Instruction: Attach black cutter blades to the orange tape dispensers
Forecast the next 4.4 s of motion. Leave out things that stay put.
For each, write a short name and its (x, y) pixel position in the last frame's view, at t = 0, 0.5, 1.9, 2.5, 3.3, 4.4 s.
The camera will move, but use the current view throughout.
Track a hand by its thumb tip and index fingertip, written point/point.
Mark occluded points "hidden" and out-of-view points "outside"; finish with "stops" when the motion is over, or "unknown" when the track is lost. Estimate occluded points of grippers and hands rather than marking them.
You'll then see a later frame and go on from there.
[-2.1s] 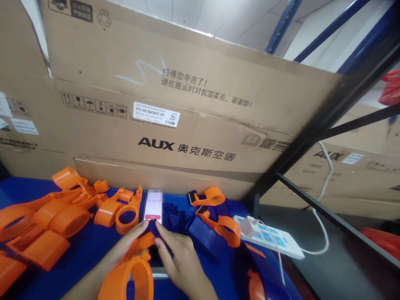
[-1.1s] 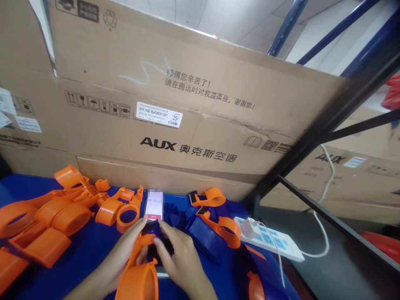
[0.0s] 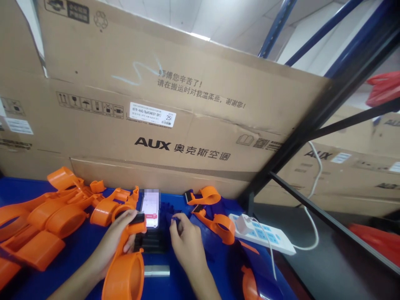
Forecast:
orange tape dispenser: (125, 262) (130, 266) (105, 260) (123, 267) (100, 250) (107, 257)
black roller: (138, 219) (145, 226) (142, 241) hidden hidden hidden
metal cutter blade: hidden (136, 221) hidden (146, 219) (167, 242) (135, 271)
left hand: (137, 212)/(136, 225) (145, 218)/(147, 222) (118, 201)/(127, 202) (136, 212)/(141, 218) (111, 194)/(119, 202) (120, 199)/(126, 203)
right hand: (173, 219)/(171, 220) (162, 230)/(158, 220) (143, 245)/(139, 233) (157, 232)/(153, 220) (163, 237)/(162, 243) (142, 277)/(142, 277)

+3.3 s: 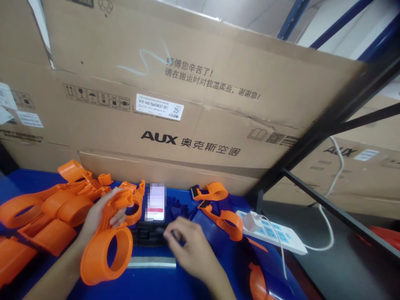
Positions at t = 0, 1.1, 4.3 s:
orange tape dispenser: (109, 240) (116, 248) hidden
metal cutter blade: (174, 236) (142, 261) hidden
left hand: (118, 187)/(125, 195) (127, 192)/(133, 196) unknown
right hand: (169, 231)/(168, 237) (149, 268)/(149, 268) (163, 251)/(141, 220)

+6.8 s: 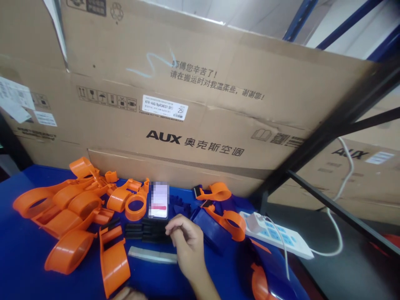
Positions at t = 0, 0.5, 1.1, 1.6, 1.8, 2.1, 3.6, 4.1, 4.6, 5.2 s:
orange tape dispenser: hidden (188, 289) (179, 247) (158, 249) (151, 247) (152, 248) (146, 250) (147, 253) stops
blue plastic guard plate: hidden hidden hidden (162, 235) (158, 233) (159, 233) (158, 231) (203, 222) (200, 223) hidden
black roller: hidden hidden (175, 203) (159, 211) (160, 209) (162, 210) hidden (148, 212) (154, 214) (152, 212)
metal cutter blade: hidden hidden (174, 199) (159, 205) (160, 204) (163, 204) hidden (148, 206) (155, 208) (153, 206)
right hand: (174, 226)/(166, 233) (167, 268)/(153, 247) (178, 214)/(170, 206) (168, 221)/(169, 230) (165, 224)/(166, 239) (168, 222)/(166, 235) (165, 222)/(157, 227) (215, 214)/(208, 203) (209, 214)/(202, 206) (186, 284)/(183, 248)

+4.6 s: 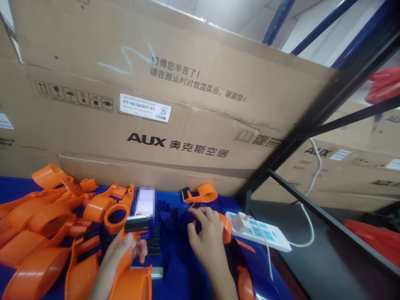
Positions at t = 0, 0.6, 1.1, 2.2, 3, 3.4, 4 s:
orange tape dispenser: (130, 273) (129, 275) (132, 273) (142, 281) (136, 279) stops
small blue plastic clip: (151, 227) (149, 226) hidden (155, 236) (153, 237) (151, 238) (177, 228)
black roller: (137, 225) (134, 223) (140, 225) hidden hidden hidden (150, 240)
metal cutter blade: (138, 218) (135, 217) (141, 219) (145, 230) hidden hidden hidden
left hand: (133, 232)/(138, 236) (132, 232)/(134, 242) (139, 230)/(138, 238) (149, 232)/(152, 232) (152, 228)/(151, 249) (149, 232)/(146, 238) (149, 228)/(152, 252)
right hand: (196, 219)/(188, 210) (172, 298)/(169, 259) (179, 254)/(178, 251) (157, 247)/(155, 220) (159, 250)/(154, 224) (152, 255)/(153, 227) (178, 226)/(176, 249)

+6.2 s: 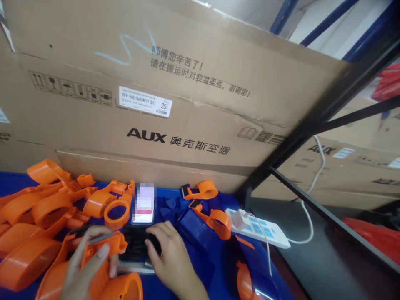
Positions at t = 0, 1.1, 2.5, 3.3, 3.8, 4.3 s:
orange tape dispenser: (111, 275) (113, 281) (113, 283) (123, 286) (120, 286) (99, 282)
black roller: (153, 242) (140, 257) (162, 246) hidden hidden hidden
metal cutter blade: (101, 238) (113, 233) (107, 233) (137, 247) (142, 239) (159, 255)
left hand: (112, 240)/(109, 234) (121, 235)/(122, 239) (115, 234)/(117, 234) (131, 239)/(137, 247) (133, 241)/(135, 240) (98, 223)/(108, 221)
right hand: (150, 241)/(145, 235) (132, 266)/(133, 250) (162, 245)/(156, 239) (142, 255)/(141, 244) (151, 239)/(154, 246) (162, 251)/(162, 257)

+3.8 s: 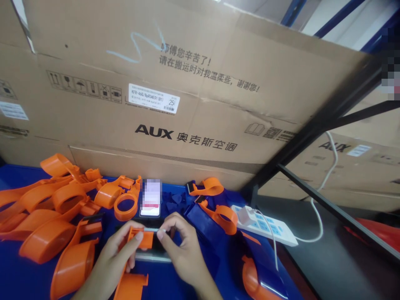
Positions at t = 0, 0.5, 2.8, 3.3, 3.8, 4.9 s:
orange tape dispenser: (132, 271) (113, 266) (121, 279) (85, 261) (70, 255) (70, 255)
orange tape dispenser: hidden hidden hidden hidden (105, 269) (140, 248)
metal cutter blade: (151, 230) (168, 246) hidden hidden hidden hidden
left hand: (142, 231)/(144, 231) (110, 213)/(119, 212) unknown
right hand: (160, 230)/(162, 236) (170, 242)/(170, 247) (126, 267)/(123, 252) (81, 259)/(95, 236) (135, 247)/(133, 220) (155, 215)/(158, 219)

